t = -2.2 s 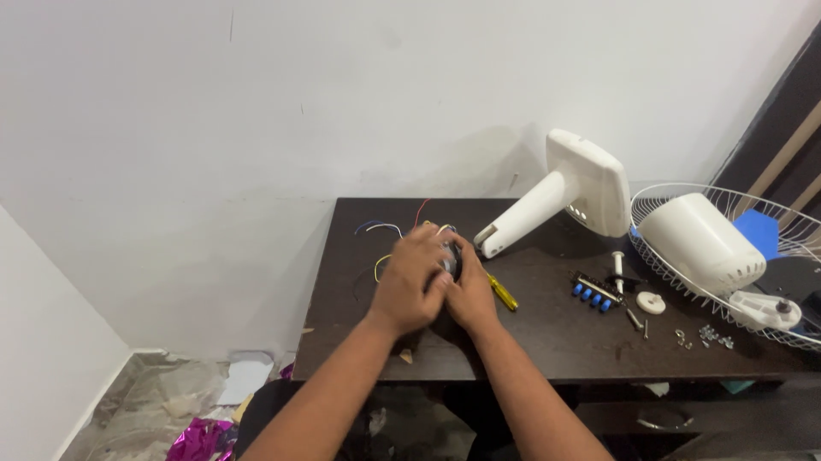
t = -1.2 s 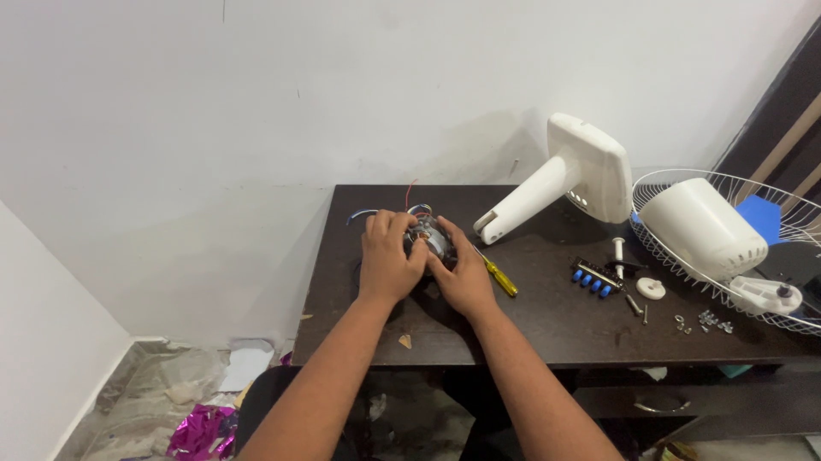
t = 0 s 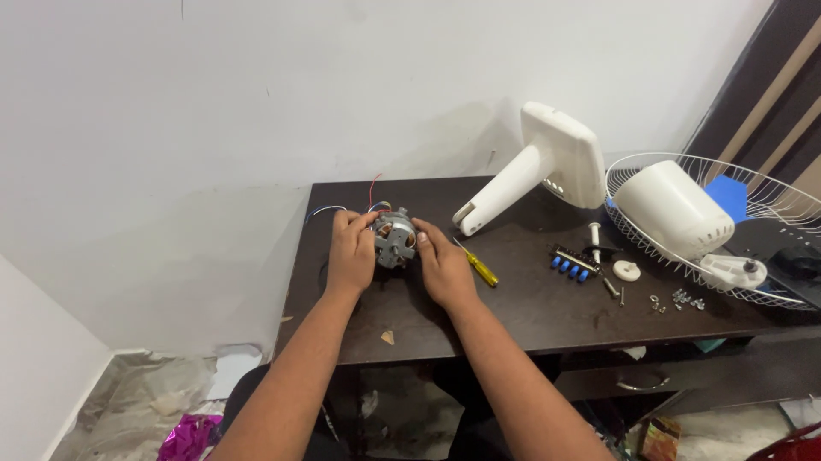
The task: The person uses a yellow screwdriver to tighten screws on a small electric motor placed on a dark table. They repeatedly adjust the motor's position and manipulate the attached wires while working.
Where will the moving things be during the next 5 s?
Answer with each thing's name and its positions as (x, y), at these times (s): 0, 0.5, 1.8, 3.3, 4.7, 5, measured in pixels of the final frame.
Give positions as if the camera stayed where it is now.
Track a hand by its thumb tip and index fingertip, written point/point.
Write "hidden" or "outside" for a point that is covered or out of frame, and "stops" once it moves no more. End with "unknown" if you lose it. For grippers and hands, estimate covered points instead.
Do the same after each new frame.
left hand: (366, 231)/(376, 217) (387, 255)/(379, 204) (405, 252)/(375, 201) stops
right hand: (422, 236)/(417, 222) (425, 229)/(417, 220) (419, 241)/(420, 257) (421, 243)/(426, 259) stops

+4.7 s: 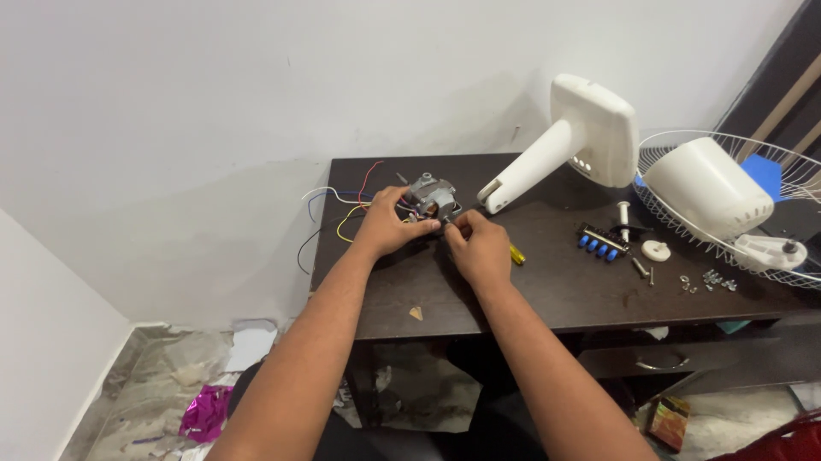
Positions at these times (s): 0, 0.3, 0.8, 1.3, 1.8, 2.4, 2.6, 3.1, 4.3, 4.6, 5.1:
yellow screwdriver: (514, 254) (514, 254) (514, 254) (514, 254) (514, 254) (514, 254) (507, 247) (489, 229) (462, 228) (469, 218) (462, 218)
right hand: (449, 227)/(457, 228) (451, 222)/(456, 229) (460, 215)/(453, 236) (453, 221)/(455, 238) (452, 222)/(454, 236) (459, 218)/(461, 234) (480, 212)/(478, 229) (489, 243)/(496, 235) (452, 223)/(461, 219) (460, 222)/(466, 209) (453, 221)/(459, 211)

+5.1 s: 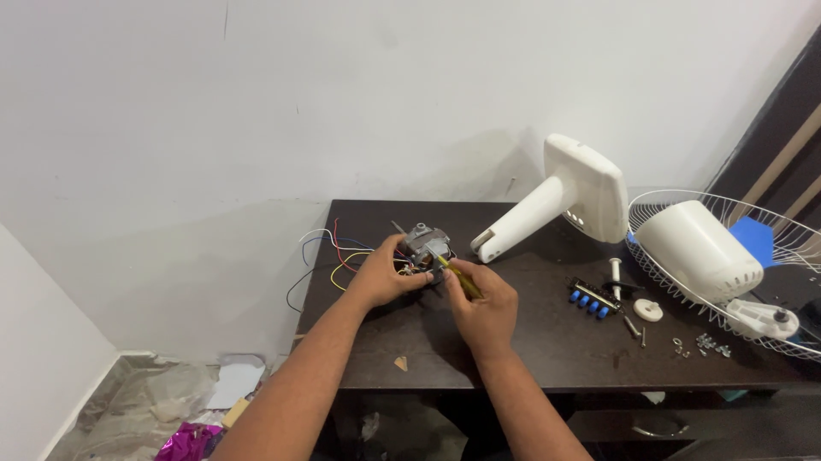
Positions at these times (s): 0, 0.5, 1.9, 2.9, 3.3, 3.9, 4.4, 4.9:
yellow screwdriver: (455, 273) (457, 274) (444, 278) (436, 280) (443, 277) (447, 279) (448, 274) (446, 271)
right hand: (448, 272)/(455, 262) (449, 271)/(454, 265) (443, 272)/(445, 271) (440, 281)/(439, 273) (445, 285)/(443, 266) (441, 280)/(453, 278) (459, 265)/(459, 279) (463, 264)/(452, 271)

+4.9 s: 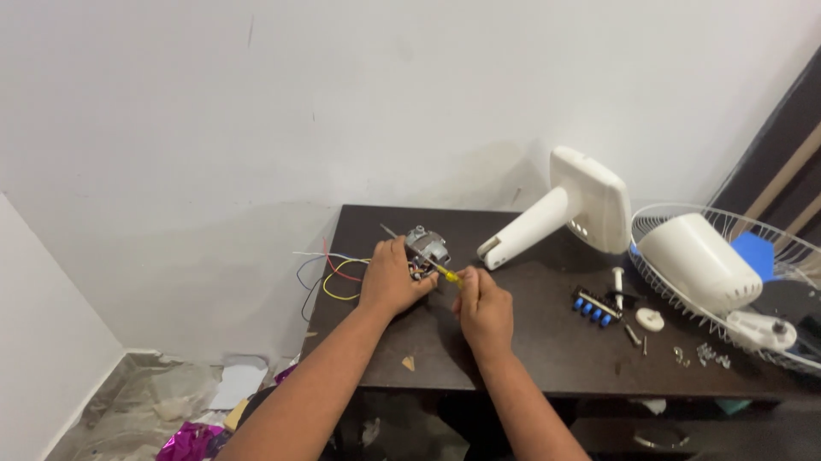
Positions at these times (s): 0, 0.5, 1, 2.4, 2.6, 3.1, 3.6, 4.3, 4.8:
yellow screwdriver: (452, 277) (434, 278) (448, 280) stops
right hand: (467, 271)/(457, 278) (443, 275)/(442, 275) (456, 272)/(462, 282) (457, 277)/(455, 279) stops

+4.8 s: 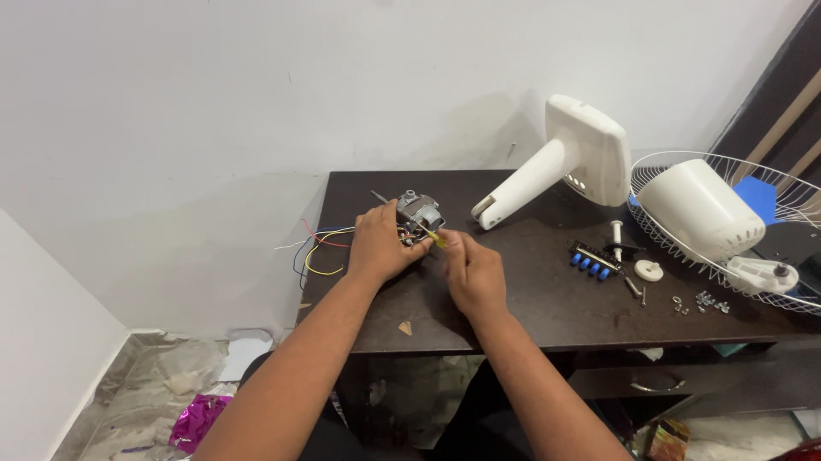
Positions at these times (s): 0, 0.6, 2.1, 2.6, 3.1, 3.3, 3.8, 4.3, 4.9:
right hand: (451, 237)/(440, 235) (454, 234)/(454, 238) (444, 233)/(449, 236) (435, 239)/(447, 236) (434, 243)/(445, 239) (435, 245)/(444, 241) (449, 235)/(453, 244) (433, 245)/(439, 244) (457, 234)/(444, 249)

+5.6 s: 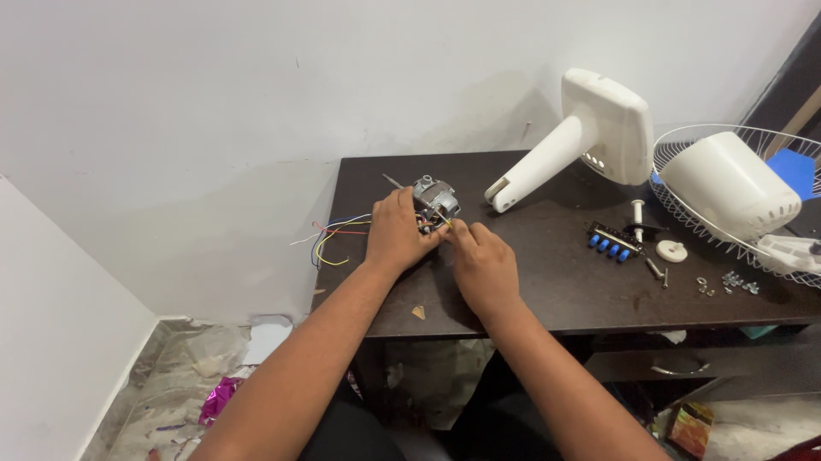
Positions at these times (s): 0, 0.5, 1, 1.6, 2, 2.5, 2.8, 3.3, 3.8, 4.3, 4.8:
right hand: (449, 235)/(454, 221) (453, 229)/(460, 231) (460, 220)/(466, 224) (462, 223)/(467, 238) (445, 236)/(450, 230) (452, 234)/(458, 226) (456, 227)/(466, 236) (461, 223)/(463, 233) (461, 222)/(462, 230) (459, 223)/(463, 224) (463, 218)/(460, 225)

